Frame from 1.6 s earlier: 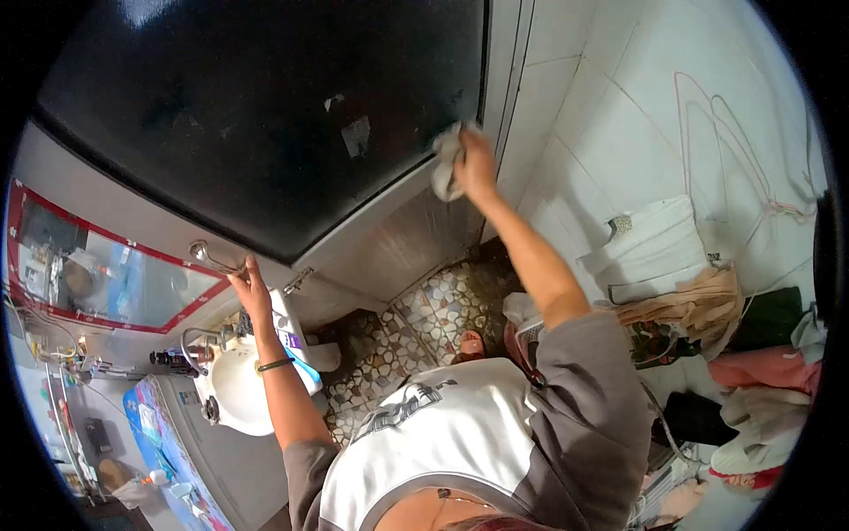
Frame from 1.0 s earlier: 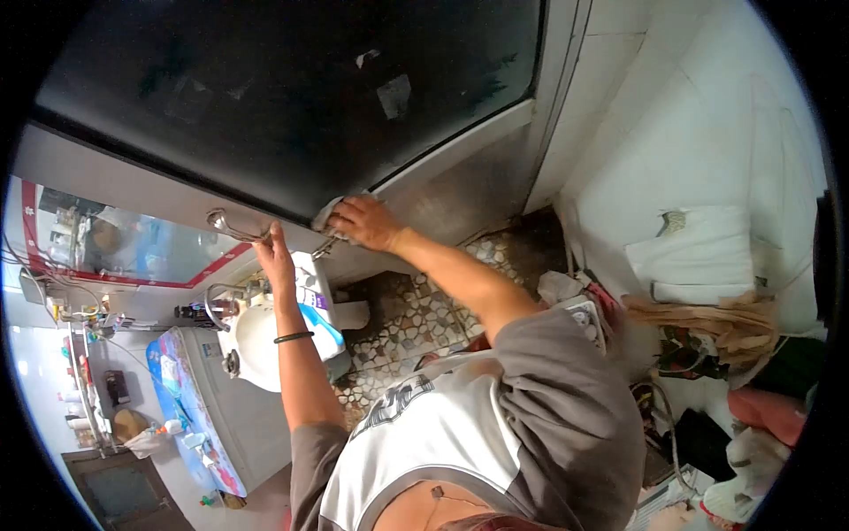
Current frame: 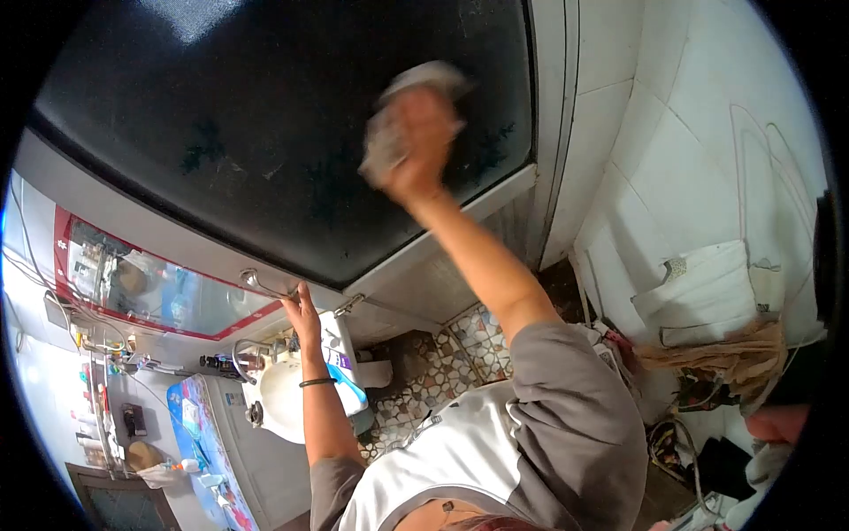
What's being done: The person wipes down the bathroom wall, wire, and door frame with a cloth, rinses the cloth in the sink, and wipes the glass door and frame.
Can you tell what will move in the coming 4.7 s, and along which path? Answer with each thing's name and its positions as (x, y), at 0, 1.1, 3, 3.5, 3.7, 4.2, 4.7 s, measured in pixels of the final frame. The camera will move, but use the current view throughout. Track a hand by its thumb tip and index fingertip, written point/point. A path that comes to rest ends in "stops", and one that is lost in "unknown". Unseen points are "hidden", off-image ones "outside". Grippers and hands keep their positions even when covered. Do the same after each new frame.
gray cleaning cloth: (405, 117) hidden hidden (344, 280) (357, 273) (493, 200) (492, 223)
frosted glass door with metal frame: (325, 153) (325, 129) hidden (378, 226) stops

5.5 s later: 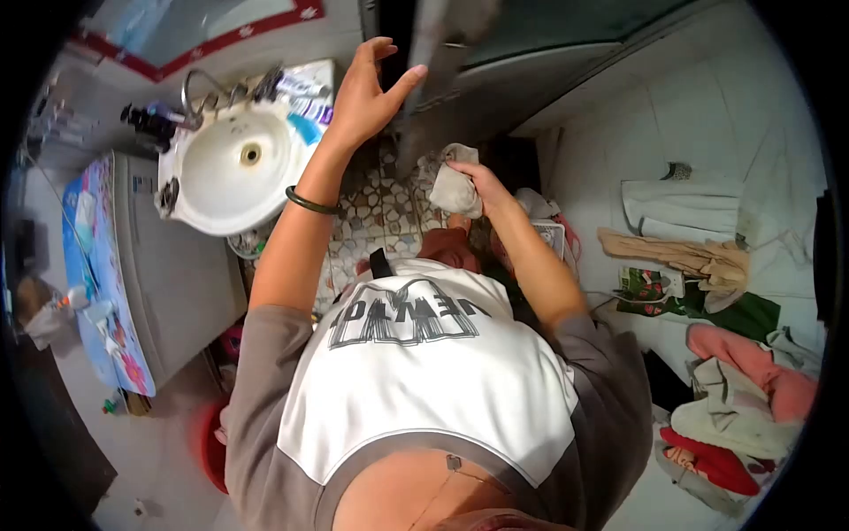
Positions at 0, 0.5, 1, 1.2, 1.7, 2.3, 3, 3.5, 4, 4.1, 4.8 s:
gray cleaning cloth: (455, 182) (260, 193) (210, 163) (217, 164) (236, 154) (233, 148) (224, 154) (233, 150) (235, 147) (225, 146) (218, 155)
frosted glass door with metal frame: (511, 37) (598, 46) (598, 46) (598, 46) (592, 66) outside stops
left hand: (417, 72)/(384, 45) (254, 209)/(264, 191) (202, 178)/(217, 171) (210, 167)/(222, 165) (229, 150)/(237, 147) (230, 144)/(234, 146) (216, 153)/(227, 144) (210, 145)/(225, 151) (228, 143)/(241, 137) (227, 143)/(240, 136) (228, 149)/(241, 145)
right hand: (447, 161)/(435, 166) (267, 190)/(250, 167) (213, 149)/(203, 145) (237, 148)/(230, 137) (434, 195)/(454, 186) (261, 128)/(269, 121) (239, 99)/(245, 88) (234, 127)/(235, 129) (221, 131)/(231, 128) (209, 142)/(220, 138) (206, 172)/(208, 166)

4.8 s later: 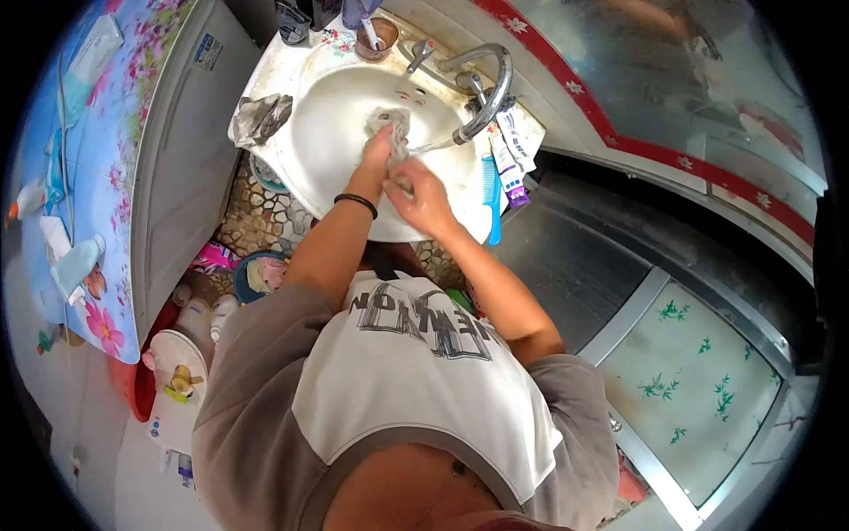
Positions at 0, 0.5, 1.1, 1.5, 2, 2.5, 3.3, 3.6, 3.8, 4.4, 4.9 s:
gray cleaning cloth: (393, 139) (403, 131) (415, 145) (423, 140) (405, 132) (432, 137) (420, 142) (422, 146) (418, 127) (401, 129) (421, 143)
left hand: (389, 122)/(407, 129) (393, 126)/(409, 118) (406, 114)/(425, 122) (402, 115)/(416, 120) (401, 119)/(419, 131) (400, 114)/(409, 115) (408, 124)/(416, 133) (401, 116)/(417, 124) (392, 114)/(403, 122) (408, 116)/(423, 124) (412, 120)/(431, 133)
right hand: (394, 180)/(399, 173) (412, 151)/(423, 150) (422, 122)/(424, 128) (433, 109)/(441, 127) (397, 151)/(400, 153) (455, 129)/(453, 139) (425, 125)/(429, 138) (428, 115)/(434, 128) (444, 107)/(440, 111) (422, 125)/(422, 134) (420, 131)/(432, 135)

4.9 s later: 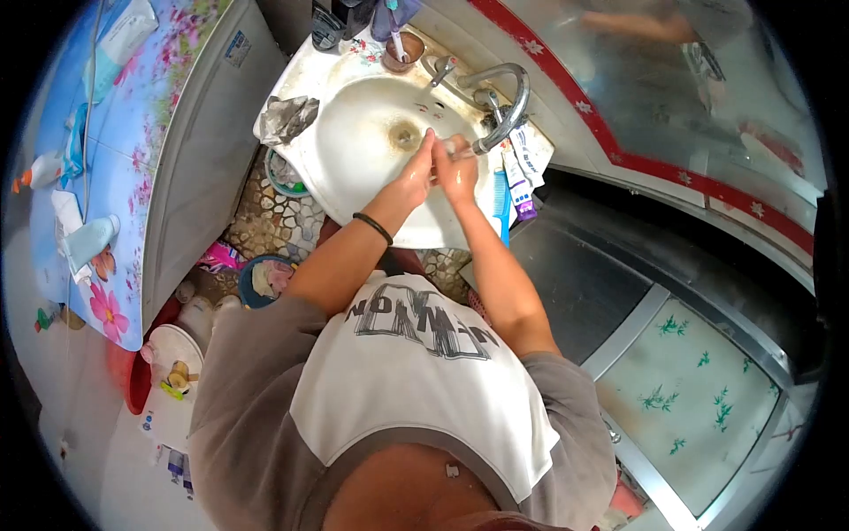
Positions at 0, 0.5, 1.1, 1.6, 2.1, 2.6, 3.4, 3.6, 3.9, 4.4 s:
gray cleaning cloth: (439, 154) (439, 161) (430, 143) (415, 170) (440, 164) (436, 143) (444, 156) (447, 149) (448, 149) (459, 142)
left hand: (433, 132)/(448, 145) (431, 133)/(443, 140) (420, 126)/(432, 124) (423, 138)/(433, 142) (436, 125)/(451, 136) (429, 127)/(447, 133) (431, 114)/(455, 135) (435, 121)/(461, 142) (451, 144)/(460, 157) (444, 154)/(444, 159)
right hand: (439, 143)/(450, 147) (441, 135)/(451, 138) (432, 176)/(430, 151) (409, 190)/(417, 177) (443, 133)/(452, 148) (412, 169)/(418, 159) (451, 127)/(437, 126) (445, 122)/(431, 117) (452, 109)/(438, 120) (487, 124)/(479, 123)

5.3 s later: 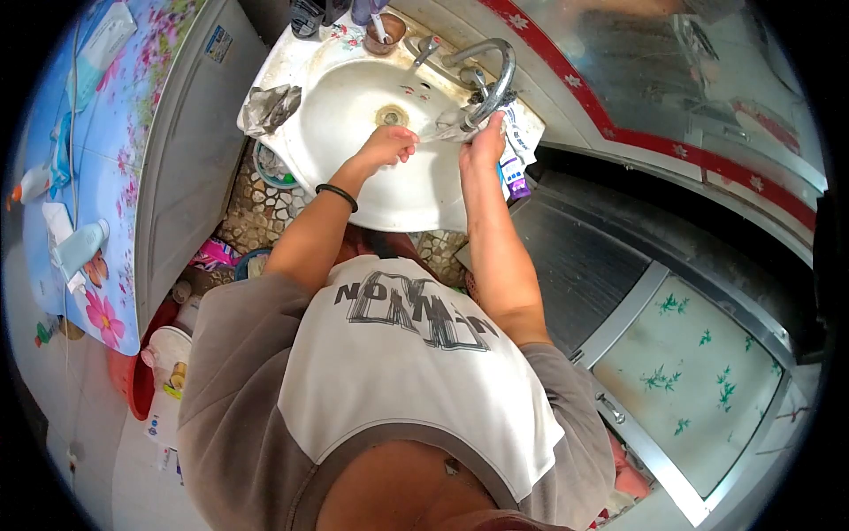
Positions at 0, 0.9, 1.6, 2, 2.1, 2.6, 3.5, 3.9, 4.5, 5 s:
gray cleaning cloth: (452, 125) (427, 157) (386, 131) (356, 148) (357, 143) (424, 131) (440, 143) (432, 154) (433, 161) (380, 169)
left hand: (415, 139)/(416, 146) (411, 135)/(409, 114) (398, 128)/(403, 134) (369, 136)/(371, 143) (368, 128)/(371, 136) (430, 122)/(443, 135) (441, 132)/(453, 148) (452, 170)/(448, 164) (428, 188)/(419, 181) (388, 177)/(385, 172)
right hand: (498, 112)/(487, 108) (433, 122)/(433, 125) (417, 86)/(392, 98) (395, 185)/(392, 180) (403, 172)/(402, 162) (415, 101)/(409, 100) (454, 95)/(427, 96) (439, 102)/(431, 119) (437, 140)/(432, 146) (463, 86)/(456, 92)

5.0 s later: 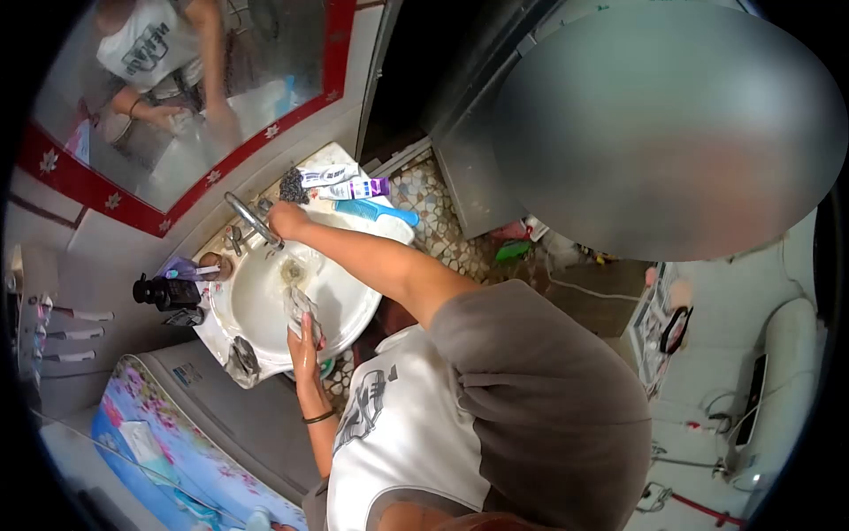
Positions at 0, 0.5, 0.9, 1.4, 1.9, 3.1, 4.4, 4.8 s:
gray cleaning cloth: (301, 313) (323, 280) (520, 219) (696, 154) hidden hidden hidden hidden
frosted glass door with metal frame: (564, 113) (564, 113) (564, 113) (564, 113) (628, 59) (621, 57) (625, 62) (627, 69)
left hand: (307, 311)/(308, 308) (329, 298)/(316, 282) (519, 263)/(521, 221) (623, 174)/(624, 154) (663, 153)/(660, 143) (661, 149)/(657, 149) (659, 151)/(649, 154) (657, 153)/(651, 158)
right hand: (269, 216)/(275, 220) (331, 256)/(328, 251) (519, 228)/(502, 226) (693, 170)/(706, 154) unknown

